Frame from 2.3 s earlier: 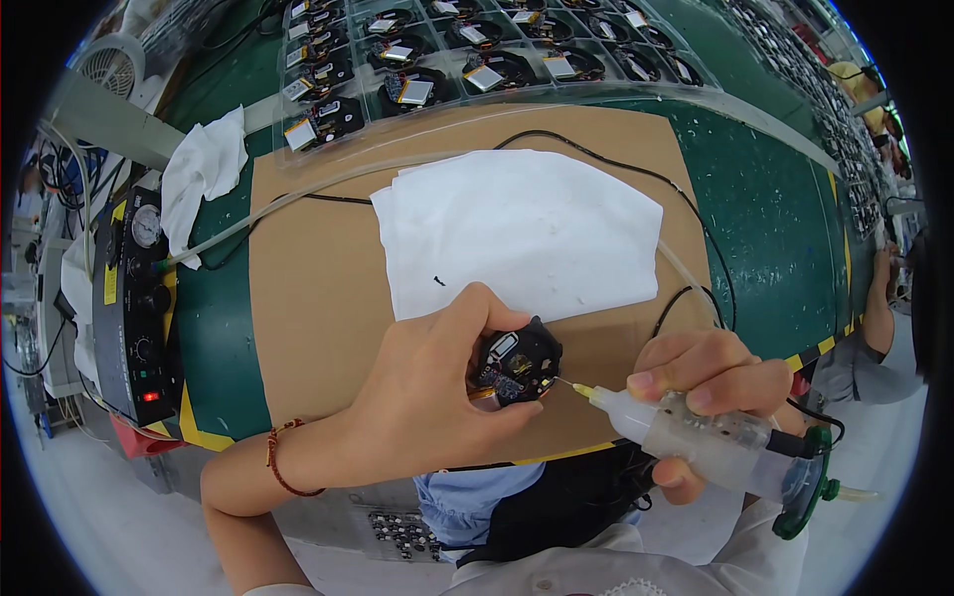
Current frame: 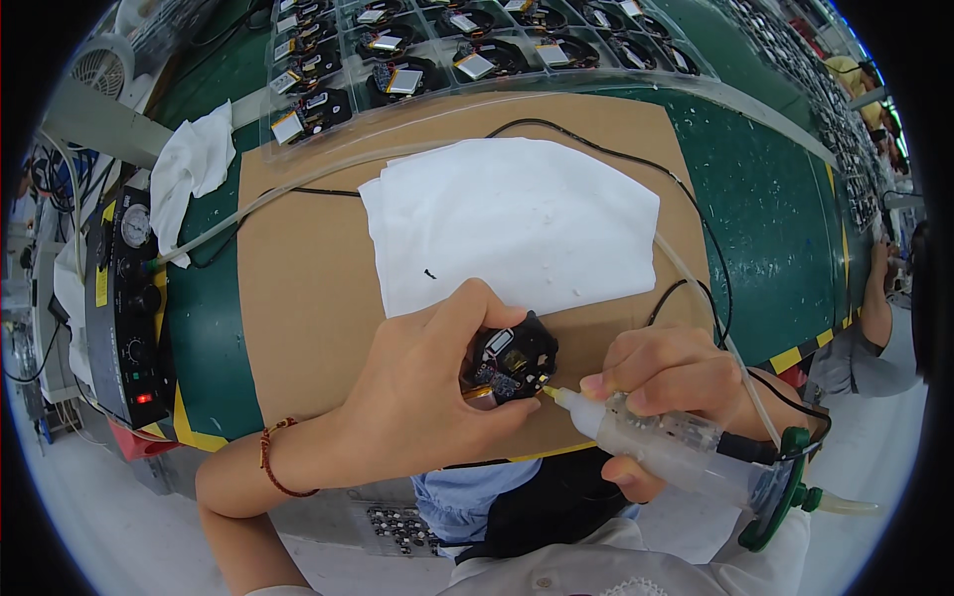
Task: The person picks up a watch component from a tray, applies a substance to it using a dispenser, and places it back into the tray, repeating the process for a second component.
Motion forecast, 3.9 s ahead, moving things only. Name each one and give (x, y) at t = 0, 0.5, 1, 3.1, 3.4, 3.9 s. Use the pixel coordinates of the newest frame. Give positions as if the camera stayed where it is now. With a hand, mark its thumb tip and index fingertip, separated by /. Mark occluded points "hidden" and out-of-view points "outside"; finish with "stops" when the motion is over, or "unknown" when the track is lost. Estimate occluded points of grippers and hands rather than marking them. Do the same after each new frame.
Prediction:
clear syringe dispenser with green cap: (678, 451) (684, 451) (687, 450) (689, 416) stops
round black watch component with battery: (511, 359) (528, 360) (530, 361) (523, 381) hidden hidden
right hand: (591, 475)/(627, 398) (593, 475)/(635, 395) (599, 473)/(641, 389) (598, 453)/(644, 355) stops

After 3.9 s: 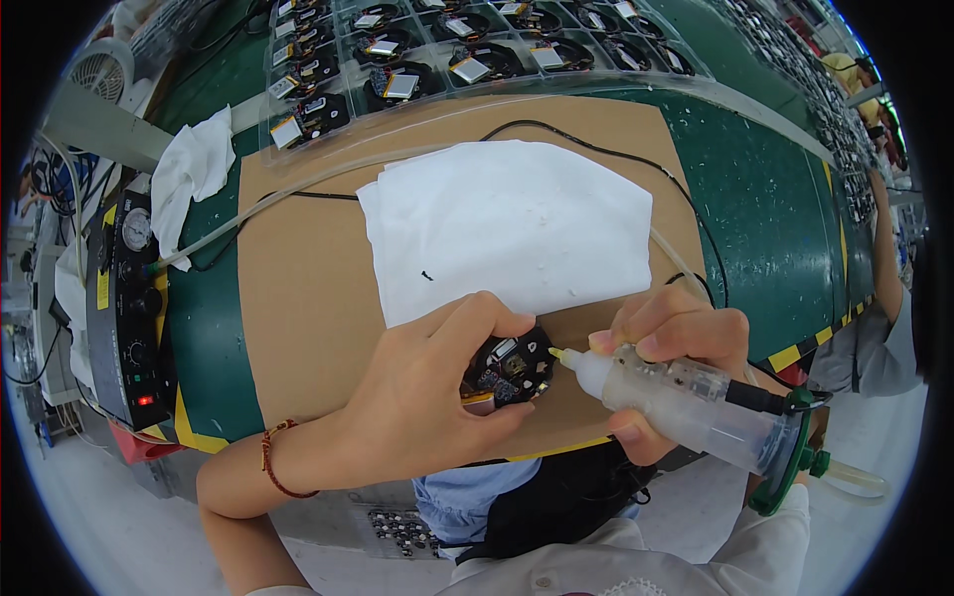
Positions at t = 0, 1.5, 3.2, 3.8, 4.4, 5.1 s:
clear syringe dispenser with green cap: (686, 407) (664, 264) (693, 258) (689, 207) (693, 215) (670, 200)
round black watch component with battery: (373, 18) (373, 18) (373, 18) (373, 18) (373, 18) outside
right hand: (595, 447)/(638, 348) (594, 260)/(636, 210) (635, 258)/(669, 217) (621, 196)/(648, 161) (629, 204)/(659, 163) (603, 194)/(639, 158)

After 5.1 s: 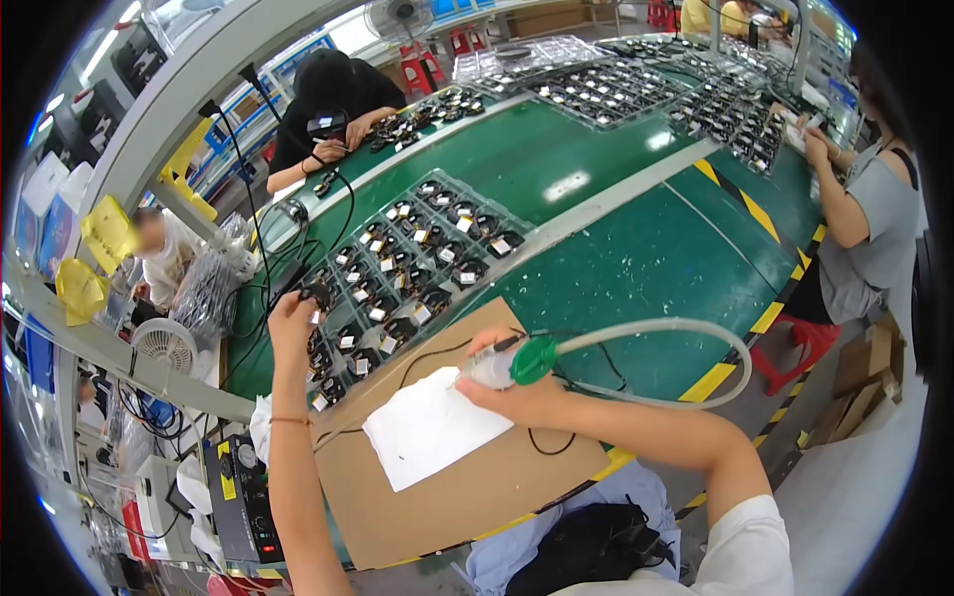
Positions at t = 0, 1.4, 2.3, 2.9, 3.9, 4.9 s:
clear syringe dispenser with green cap: (507, 364) (515, 456) (489, 501) stops
round black watch component with battery: (315, 297) (466, 472) stops
left hand: (314, 305)/(309, 298) (468, 498)/(458, 451) (470, 495)/(449, 449) stops
right hand: (460, 387)/(474, 355) (496, 497)/(505, 421) (471, 520)/(466, 480) (471, 518)/(470, 485) stops

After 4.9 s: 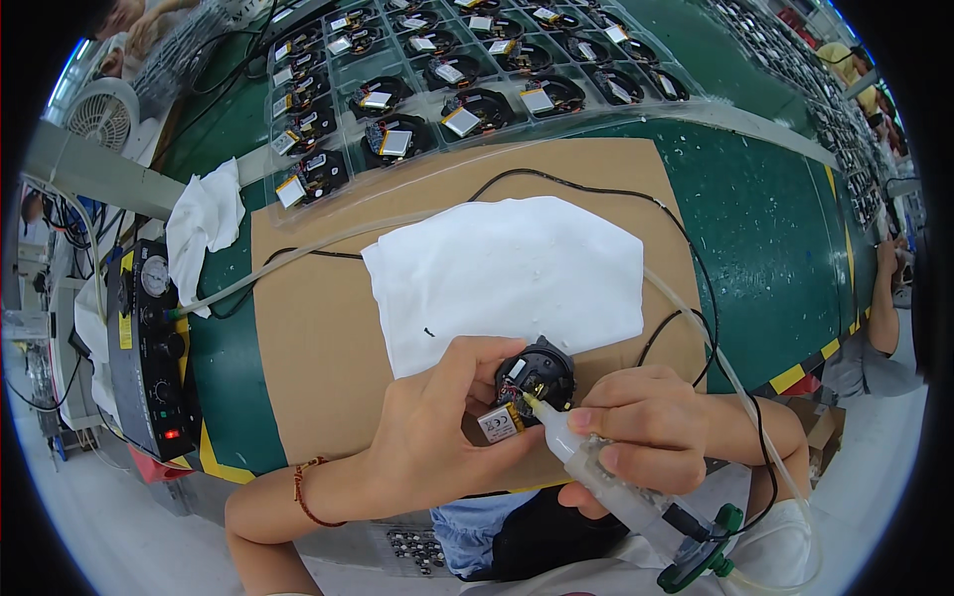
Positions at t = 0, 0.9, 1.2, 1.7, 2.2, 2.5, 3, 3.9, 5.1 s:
clear syringe dispenser with green cap: (622, 483) (636, 476) (641, 470) (647, 461) (678, 440) (685, 428) stops
round black watch component with battery: (532, 381) (531, 384) (530, 387) (527, 389) (532, 392) (526, 394) (527, 393) (527, 396) (527, 403)
left hand: (533, 428)/(511, 344) (532, 429)/(516, 345) (524, 425)/(519, 348) (522, 427)/(520, 348) (529, 436)/(520, 348) (526, 437)/(520, 349) (525, 437)/(520, 349) (522, 437)/(527, 355) (511, 434)/(540, 362)
right hand: (557, 490)/(609, 457) (565, 490)/(613, 441) (569, 487)/(609, 432) (570, 483)/(613, 424) (581, 479)/(638, 389) (591, 473)/(658, 376) (592, 467)/(661, 372) (595, 461)/(663, 367) (594, 470)/(659, 374)

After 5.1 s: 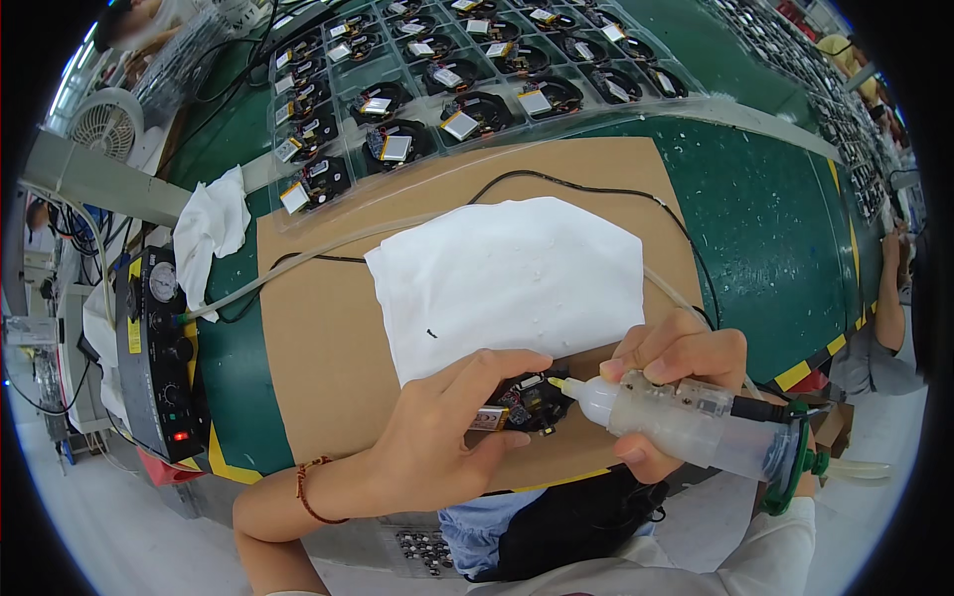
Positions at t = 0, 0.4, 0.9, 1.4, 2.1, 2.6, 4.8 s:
clear syringe dispenser with green cap: (689, 422) (687, 418) (676, 422) (688, 418) (702, 439) (687, 467) (647, 480)
round black watch component with battery: (529, 402) (530, 406) (530, 406) (530, 405) (520, 392) (512, 388) (506, 385)
left hand: (514, 434)/(541, 361) (514, 432)/(545, 363) (513, 430)/(543, 364) (517, 434)/(541, 367) (524, 433)/(523, 357) (520, 400)/(501, 356) (512, 394)/(492, 355)
right hand: (595, 469)/(658, 372) (595, 464)/(655, 367) (584, 466)/(644, 365) (596, 465)/(654, 369) (624, 503)/(692, 387) (607, 514)/(657, 426) (571, 486)/(610, 430)

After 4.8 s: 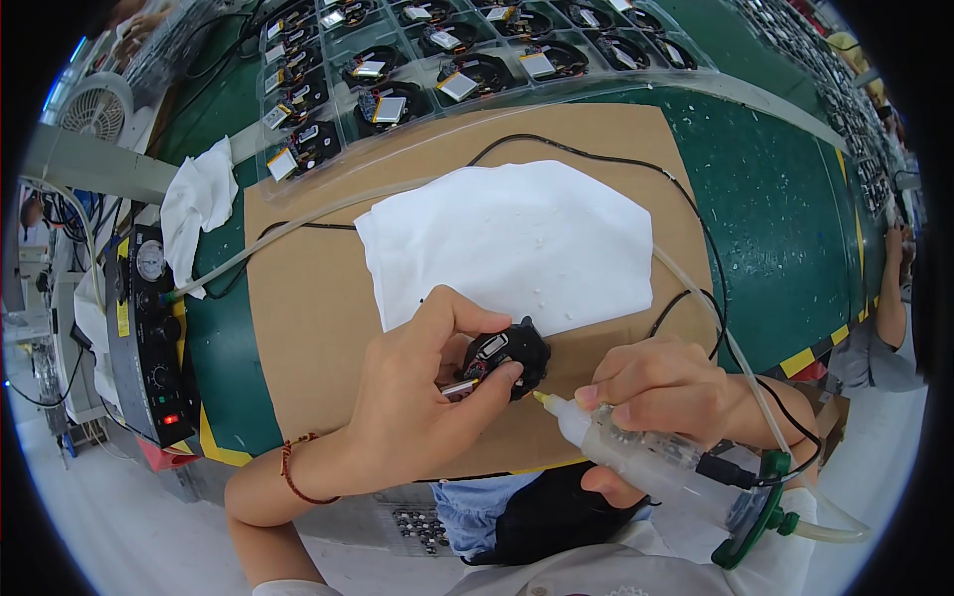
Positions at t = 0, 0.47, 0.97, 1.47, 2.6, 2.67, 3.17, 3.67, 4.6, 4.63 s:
clear syringe dispenser with green cap: (656, 466) (654, 461) (654, 466) (658, 467) (664, 435) stops
right hand: (573, 470)/(619, 411) (572, 465)/(617, 405) (572, 471)/(616, 408) (577, 475)/(621, 411) (578, 454)/(623, 375) (576, 454)/(622, 376) (577, 452)/(622, 372) (577, 451)/(621, 372) (577, 444)/(629, 364) (579, 443)/(630, 362)

